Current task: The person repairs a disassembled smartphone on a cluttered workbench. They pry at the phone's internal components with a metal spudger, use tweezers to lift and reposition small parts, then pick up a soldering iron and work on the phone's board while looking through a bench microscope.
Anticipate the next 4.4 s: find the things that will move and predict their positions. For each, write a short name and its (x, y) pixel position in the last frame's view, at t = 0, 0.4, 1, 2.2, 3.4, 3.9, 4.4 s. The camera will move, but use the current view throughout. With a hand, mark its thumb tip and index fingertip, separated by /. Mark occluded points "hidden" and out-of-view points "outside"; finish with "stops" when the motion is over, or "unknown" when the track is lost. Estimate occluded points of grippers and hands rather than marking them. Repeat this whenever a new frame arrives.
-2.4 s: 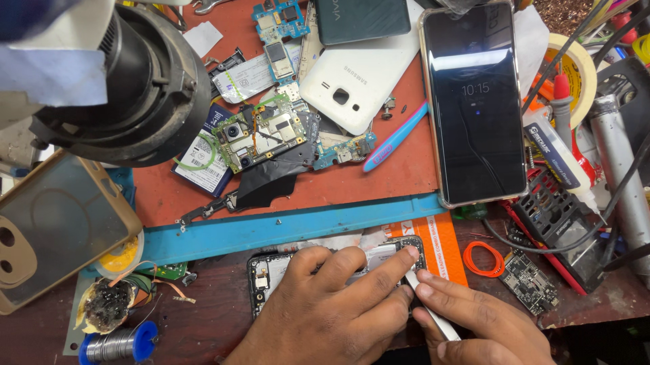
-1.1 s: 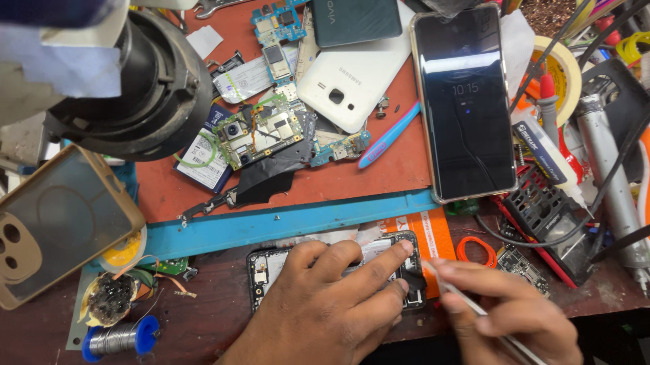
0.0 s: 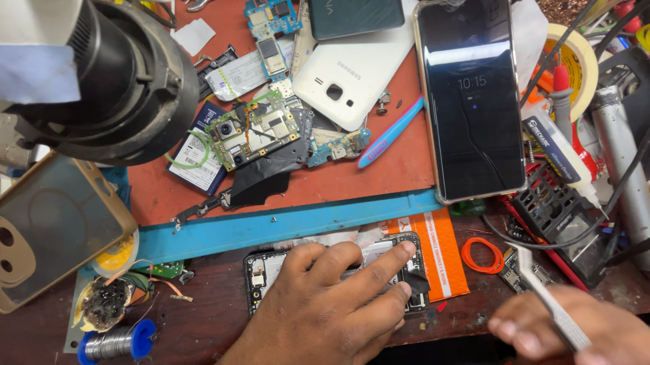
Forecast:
metal tweezers: (559, 312) (502, 314) (511, 324) (501, 314) (497, 313) stops
disassembled smartphone: (335, 278) (334, 277) (335, 277) (336, 261) stops
left hand: (394, 319)/(392, 303) (395, 318)/(393, 301) (389, 322)/(394, 296) (392, 307)/(396, 278) stops
right hand: outside/(578, 360) (468, 299)/(466, 264) (444, 293)/(453, 270) (425, 267)/(430, 262) (421, 265)/(427, 261) stops

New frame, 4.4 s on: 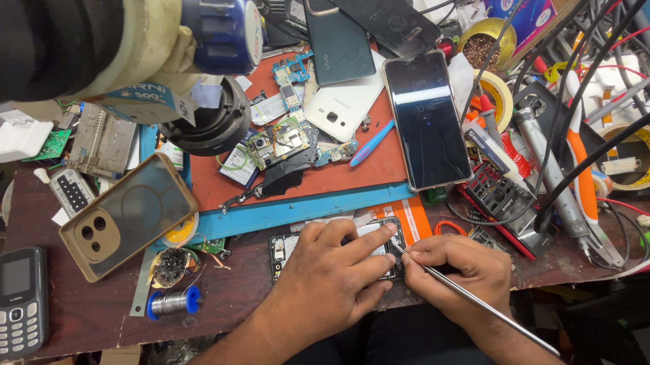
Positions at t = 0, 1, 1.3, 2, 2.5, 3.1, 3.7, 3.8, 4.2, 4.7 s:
metal tweezers: (475, 299) (470, 301) (484, 299) (480, 287) (478, 283) (459, 276) (467, 275) (466, 275) (463, 275) (456, 271)
disassembled smartphone: (338, 253) (337, 253) (340, 253) (342, 258) (345, 273) stops
left hand: (387, 291)/(390, 264) (386, 291)/(388, 264) (385, 291)/(388, 262) (381, 291)/(386, 261) (379, 310)/(382, 293) (405, 325)/(388, 297) (390, 313)/(376, 308) (391, 313)/(376, 308) (394, 313)/(377, 307) (389, 313)/(374, 306)
right hand: (411, 262)/(416, 256) (409, 262)/(417, 257) (417, 257)/(425, 256) (419, 252)/(425, 240) (431, 244)/(427, 233) (408, 263)/(415, 247) (418, 251)/(419, 245) (416, 253)/(419, 245) (408, 254)/(419, 244) (401, 252)/(414, 243)

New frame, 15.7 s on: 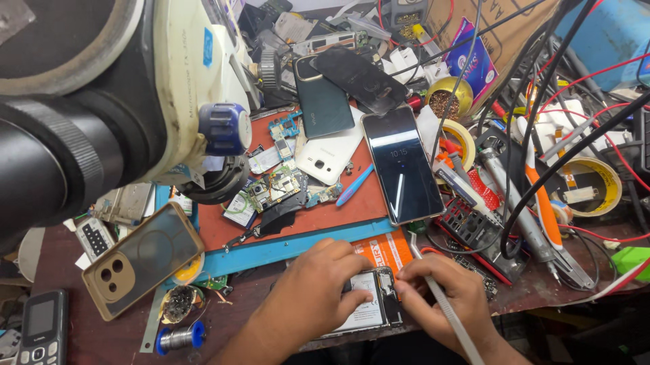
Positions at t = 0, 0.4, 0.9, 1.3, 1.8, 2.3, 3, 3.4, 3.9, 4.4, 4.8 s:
metal tweezers: (449, 311) (428, 311) (425, 307) (418, 310) (393, 311) (392, 304) (492, 310) (414, 279) (398, 254) stops
disassembled smartphone: (343, 304) (357, 305) (361, 308) (358, 308) (358, 309) (360, 305) (355, 295) (350, 285) (347, 269) (337, 277) (339, 289)
silver electric screwdriver: (520, 209) (520, 209) (520, 209) (520, 209) (520, 209) (520, 209) (520, 209) (520, 209) (520, 209) (521, 196) (492, 206)
left hand: (367, 296)/(364, 271) (364, 284)/(351, 254) (362, 276)/(360, 254) (360, 259)/(357, 253) (361, 260)/(358, 256) (367, 265)/(364, 257) (374, 277)/(359, 244) (367, 275)/(353, 239) (382, 294)/(355, 237) (384, 292)/(369, 236) (329, 246)/(325, 222)
right hand: (406, 285)/(409, 280) (386, 292)/(401, 281) (388, 285)/(402, 279) (388, 282)/(398, 284) (391, 311)/(390, 298) (393, 310)/(393, 304) (455, 266)/(447, 246) (404, 276)/(405, 255) (488, 220)/(504, 213) (515, 207)/(530, 181) (593, 231)/(612, 195)

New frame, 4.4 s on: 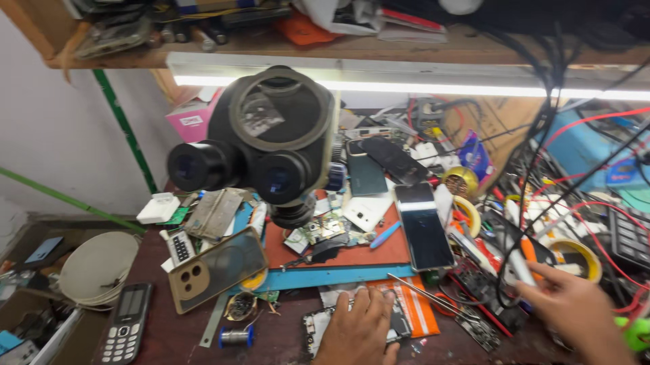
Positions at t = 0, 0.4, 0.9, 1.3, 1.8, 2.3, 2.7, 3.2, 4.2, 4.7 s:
silver electric screwdriver: (523, 272) (496, 273) (450, 275) (434, 268) (421, 265) (481, 317) (473, 315) (474, 315) (469, 305) (526, 280)
left hand: (396, 350)/(387, 292) (353, 291)/(352, 268) (324, 248)/(321, 246) (311, 244)/(313, 230) (324, 257)/(320, 254) (396, 329)/(385, 288) (387, 318)/(380, 301) (382, 315)/(379, 309) (382, 321)/(378, 316) (397, 364)/(389, 322)
right hand: (521, 286)/(534, 264) (586, 307)/(598, 276) (411, 283)/(424, 265) (395, 272)/(416, 257) (387, 269)/(406, 254) (453, 323)/(476, 304) (459, 316)/(470, 302) (458, 317)/(467, 303) (452, 313)/(458, 295) (485, 299)/(499, 272)

